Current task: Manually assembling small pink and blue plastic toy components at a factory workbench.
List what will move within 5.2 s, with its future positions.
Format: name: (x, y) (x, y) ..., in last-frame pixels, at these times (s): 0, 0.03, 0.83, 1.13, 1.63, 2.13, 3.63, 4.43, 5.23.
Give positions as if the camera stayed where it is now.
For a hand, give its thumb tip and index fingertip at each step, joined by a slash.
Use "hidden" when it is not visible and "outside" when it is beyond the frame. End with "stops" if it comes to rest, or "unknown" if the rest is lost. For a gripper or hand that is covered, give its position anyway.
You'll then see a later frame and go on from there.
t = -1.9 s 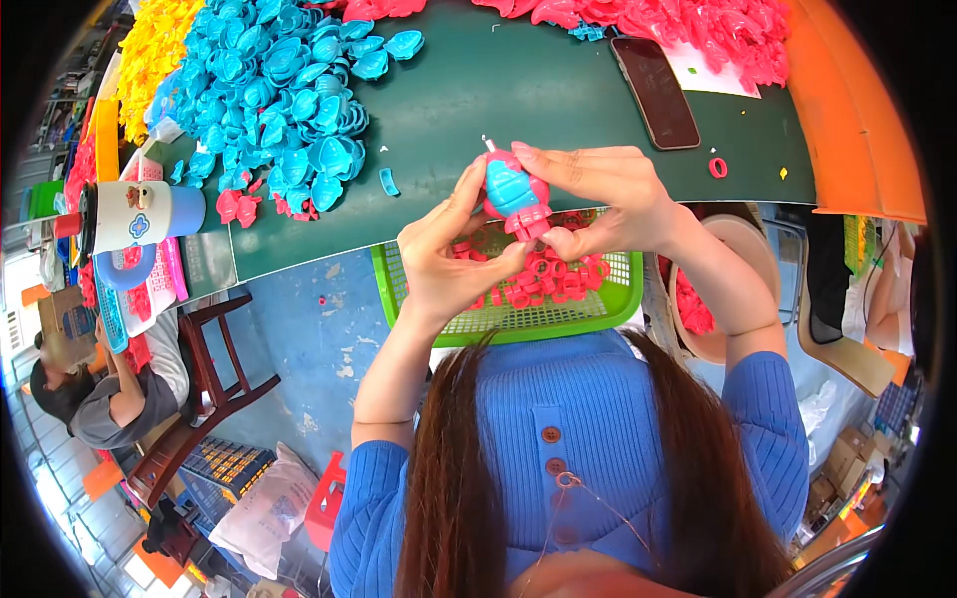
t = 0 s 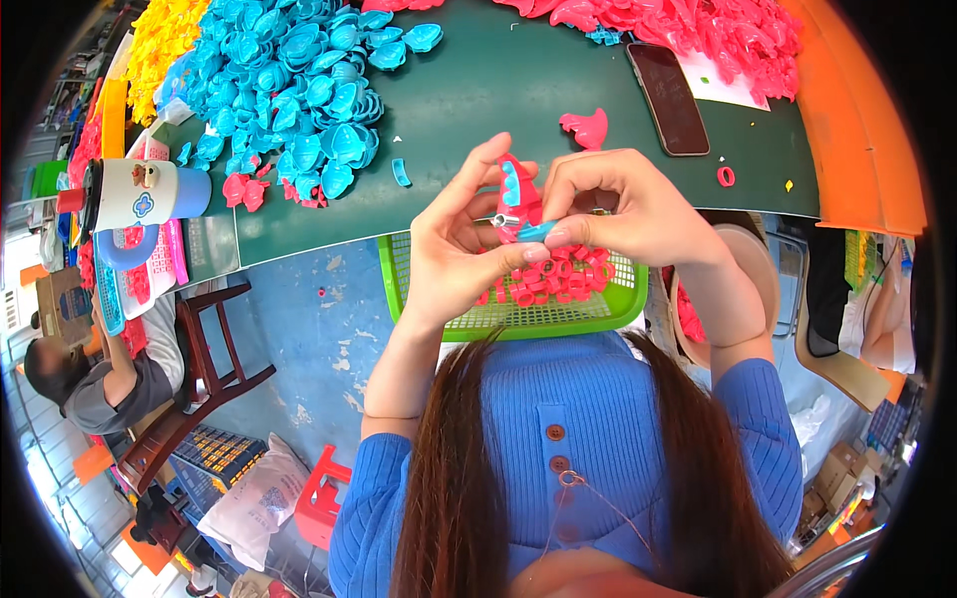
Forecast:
pink and blue plastic toy: (519, 203) (519, 203) (516, 199) (510, 192) (505, 183) (486, 183) (501, 183) (501, 181) (514, 179)
pink plastic shell half: (586, 129) (586, 129) (586, 129) (586, 129) (586, 129) (586, 129) (520, 176) (518, 177) (534, 174)
left hand: (546, 244)/(489, 130) (546, 249)/(495, 132) (538, 245)/(489, 134) (539, 236)/(486, 131) (531, 216)/(470, 132) (511, 210)/(437, 138) (524, 218)/(458, 142) (523, 212)/(460, 141) (501, 187)/(478, 145)
right hand: (549, 241)/(551, 230) (553, 243)/(552, 231) (561, 231)/(544, 217) (561, 223)/(542, 203) (550, 213)/(536, 188) (594, 141)/(589, 108) (531, 213)/(511, 146) (528, 208)/(507, 149) (535, 235)/(508, 139)

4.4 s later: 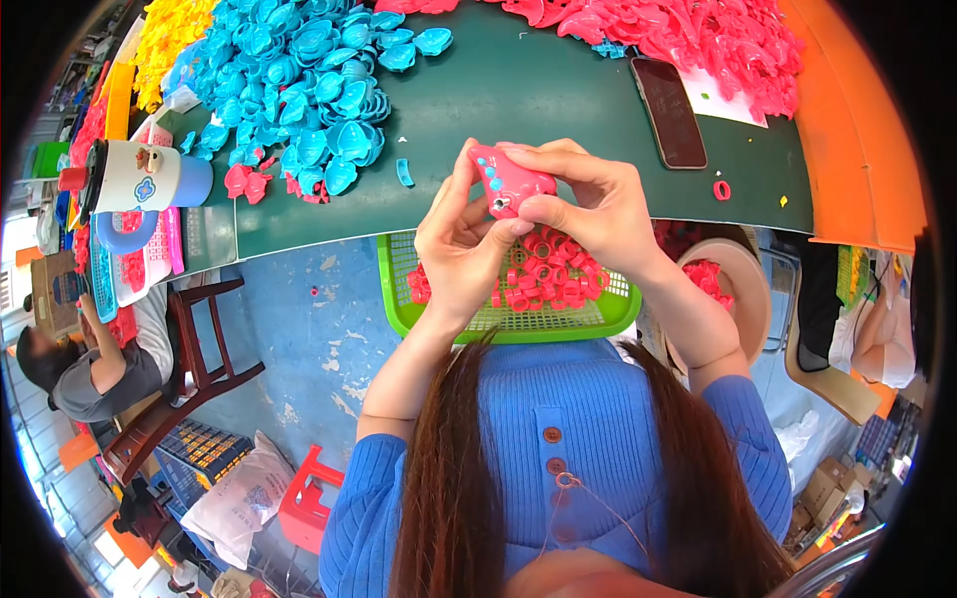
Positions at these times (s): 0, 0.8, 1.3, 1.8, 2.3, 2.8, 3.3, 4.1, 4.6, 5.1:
pink and blue plastic toy: (504, 185) (516, 184) (520, 194) (524, 200) (527, 209) (524, 210) (531, 200) (519, 180) (527, 231) (537, 252)
pink plastic shell half: (522, 181) (537, 180) (542, 189) (549, 199) (554, 210) (550, 213) (560, 197) (546, 169) (539, 206) (547, 222)
left hand: (523, 217)/(466, 144) (503, 191)/(482, 150) (533, 233)/(490, 158) (525, 249)/(491, 162) (524, 259)/(494, 165) (529, 264)/(497, 164) (541, 255)/(492, 157) (535, 235)/(481, 152) (525, 275)/(510, 191) (529, 284)/(509, 223)
right hand: (529, 213)/(511, 154) (534, 239)/(513, 145) (530, 238)/(520, 157) (538, 264)/(526, 159) (543, 281)/(532, 168) (543, 285)/(529, 172) (553, 274)/(552, 159) (523, 238)/(542, 140) (536, 270)/(539, 188) (543, 282)/(550, 209)

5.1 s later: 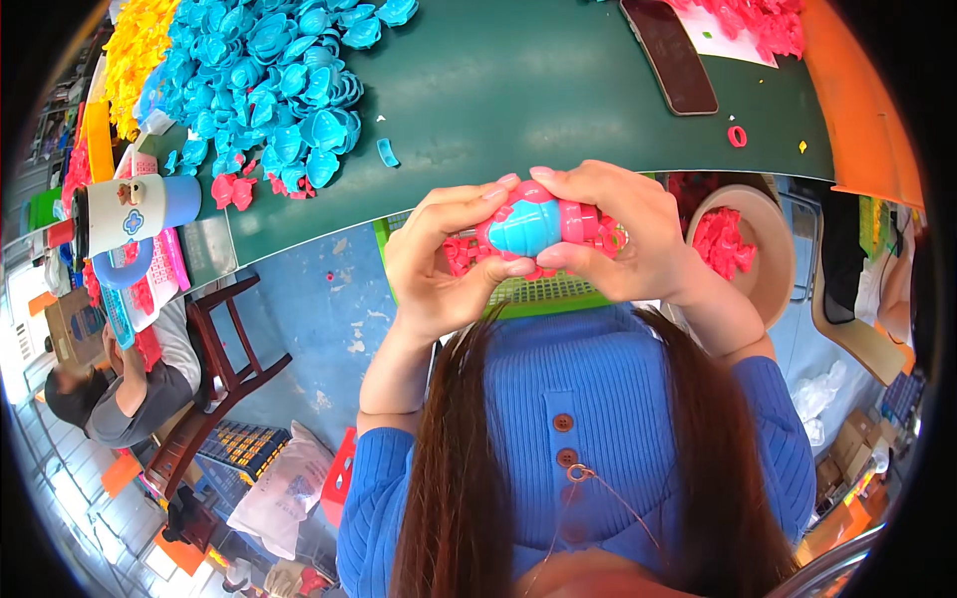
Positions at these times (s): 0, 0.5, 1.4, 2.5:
pink and blue plastic toy: (535, 224) (532, 217) (488, 228) (494, 227)
pink plastic shell half: (537, 194) (534, 196) (490, 210) (491, 206)
left hand: (531, 259)/(499, 195) (534, 252)/(506, 198) (504, 257)/(477, 202) (515, 260)/(477, 195)
right hand: (546, 257)/(544, 175) (546, 241)/(521, 180) (534, 246)/(520, 216) (540, 208)/(524, 176)

